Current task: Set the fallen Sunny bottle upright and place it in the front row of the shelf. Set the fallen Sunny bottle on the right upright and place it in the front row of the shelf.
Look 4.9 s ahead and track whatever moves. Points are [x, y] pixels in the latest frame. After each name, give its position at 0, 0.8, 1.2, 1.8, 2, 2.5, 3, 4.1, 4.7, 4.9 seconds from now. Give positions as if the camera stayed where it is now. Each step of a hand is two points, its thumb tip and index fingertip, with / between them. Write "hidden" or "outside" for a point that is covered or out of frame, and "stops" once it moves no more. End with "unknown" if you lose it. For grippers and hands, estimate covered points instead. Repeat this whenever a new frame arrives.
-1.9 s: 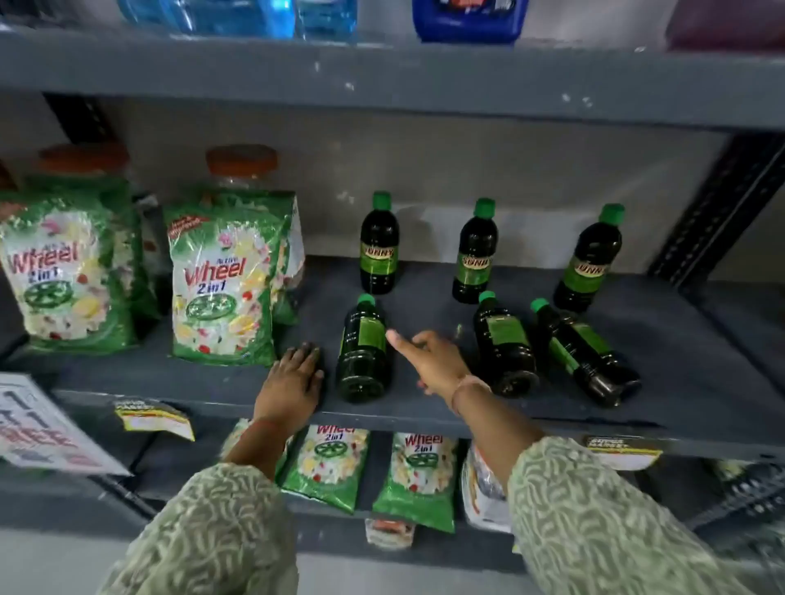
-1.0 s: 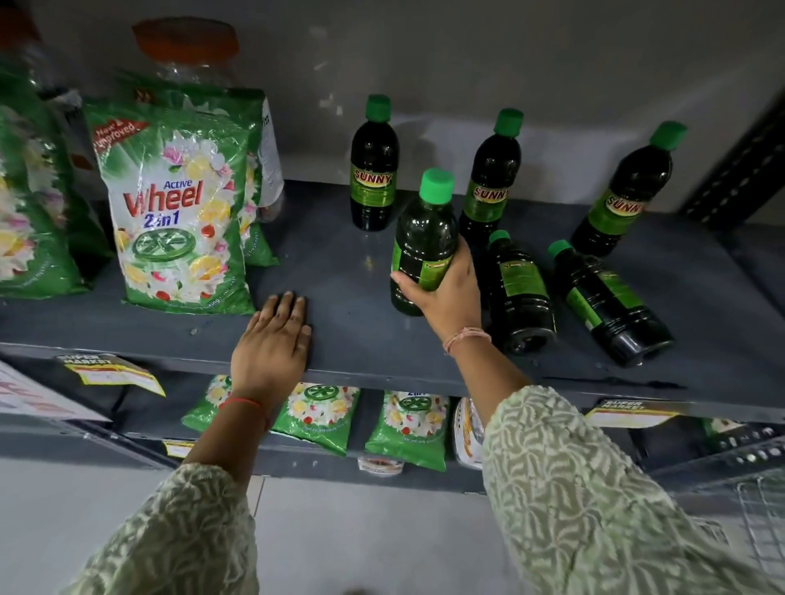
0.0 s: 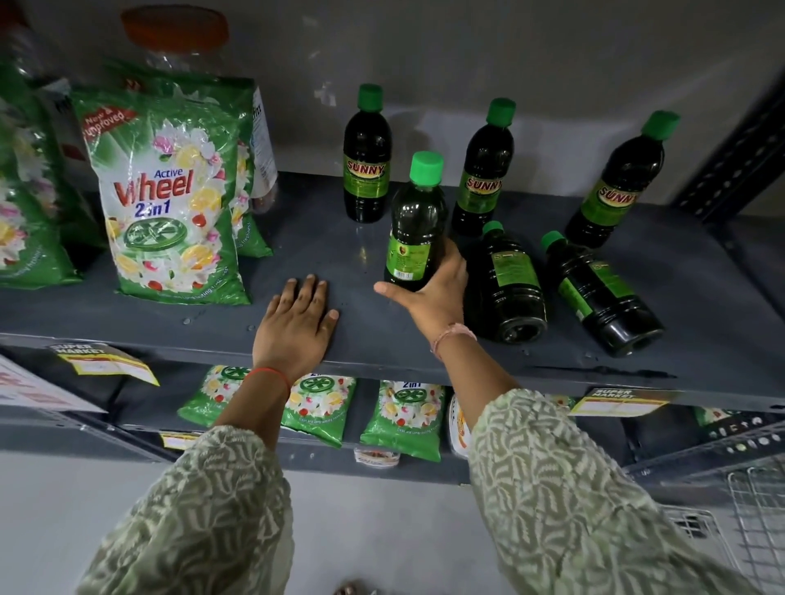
dark Sunny bottle with green cap: [416, 226] [417, 232] [426, 265] [430, 286] [430, 286] [432, 292] stops
dark Sunny bottle with green cap: [510, 283] [510, 283] [510, 283] [510, 283] [510, 283] [499, 277] [513, 237] [492, 244] [511, 256] [515, 291]
left hand: [331, 308]/[320, 276] [335, 308]/[324, 279] [334, 308]/[323, 281] [332, 309]/[322, 282] [335, 308]/[324, 281] [368, 312]/[358, 281] stops
right hand: [375, 284]/[433, 241] [396, 292]/[429, 246] [403, 329]/[427, 299] [410, 353]/[435, 318] [408, 359]/[439, 316] [471, 279]/[505, 283] [473, 286]/[531, 248] [493, 306]/[509, 260] [478, 312]/[507, 290] [482, 351]/[510, 326]

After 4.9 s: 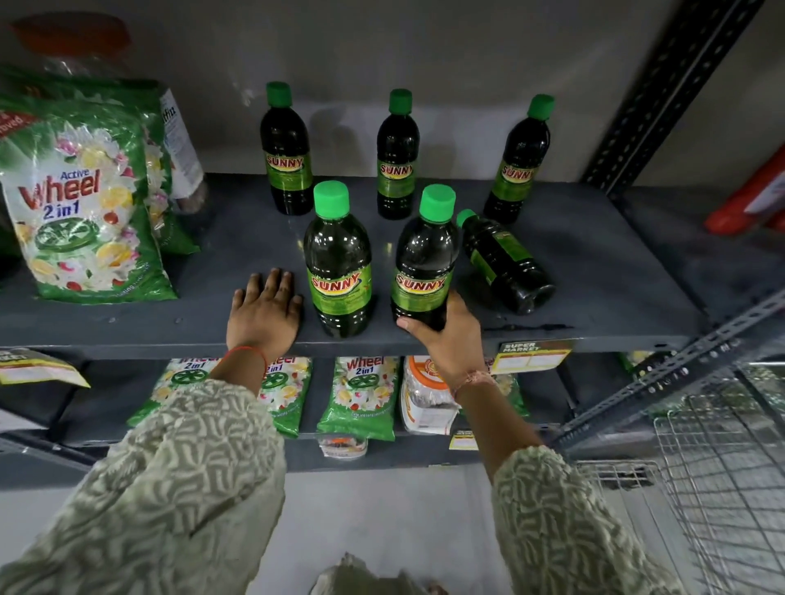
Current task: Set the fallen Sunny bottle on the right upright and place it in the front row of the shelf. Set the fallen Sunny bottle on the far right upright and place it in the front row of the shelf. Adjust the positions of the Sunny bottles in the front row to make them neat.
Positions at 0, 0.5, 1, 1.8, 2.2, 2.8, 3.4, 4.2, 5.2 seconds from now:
dark Sunny bottle with green cap: [505, 261] [505, 261] [496, 227] [499, 217] [497, 222] [491, 222] [497, 265] [497, 269] [571, 269]
left hand: [295, 294]/[286, 268] [296, 301]/[284, 274] [296, 300]/[286, 275] [295, 302]/[289, 278] [296, 301]/[287, 274] [297, 300]/[286, 274] [300, 303]/[287, 275] [361, 346]/[344, 343] [447, 322]/[416, 292]
right hand: [399, 319]/[425, 295] [398, 334]/[446, 290] [476, 261]/[518, 248] [465, 266]/[508, 241] [467, 276]/[497, 248] [454, 273]/[498, 255] [462, 318]/[503, 291] [456, 329]/[526, 284] [535, 324]/[575, 298]

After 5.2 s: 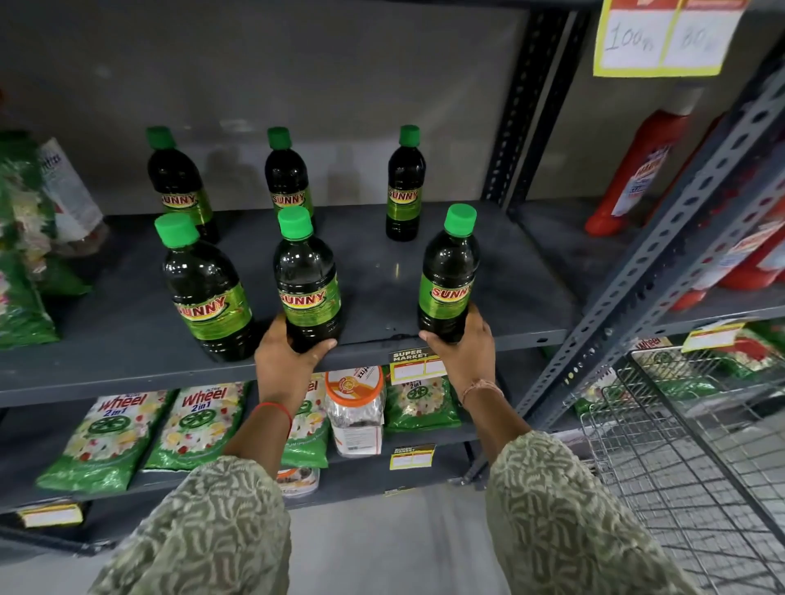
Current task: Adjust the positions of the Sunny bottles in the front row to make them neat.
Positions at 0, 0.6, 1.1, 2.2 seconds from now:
dark Sunny bottle with green cap: [206, 294] [211, 292] [136, 294] [132, 302]
left hand: [335, 338]/[306, 312] [256, 335]/[196, 316] [192, 339]/[144, 325] [188, 359]/[134, 329]
right hand: [421, 331]/[460, 304] [298, 345]/[336, 300] [284, 346]/[322, 310] [284, 350]/[321, 318]

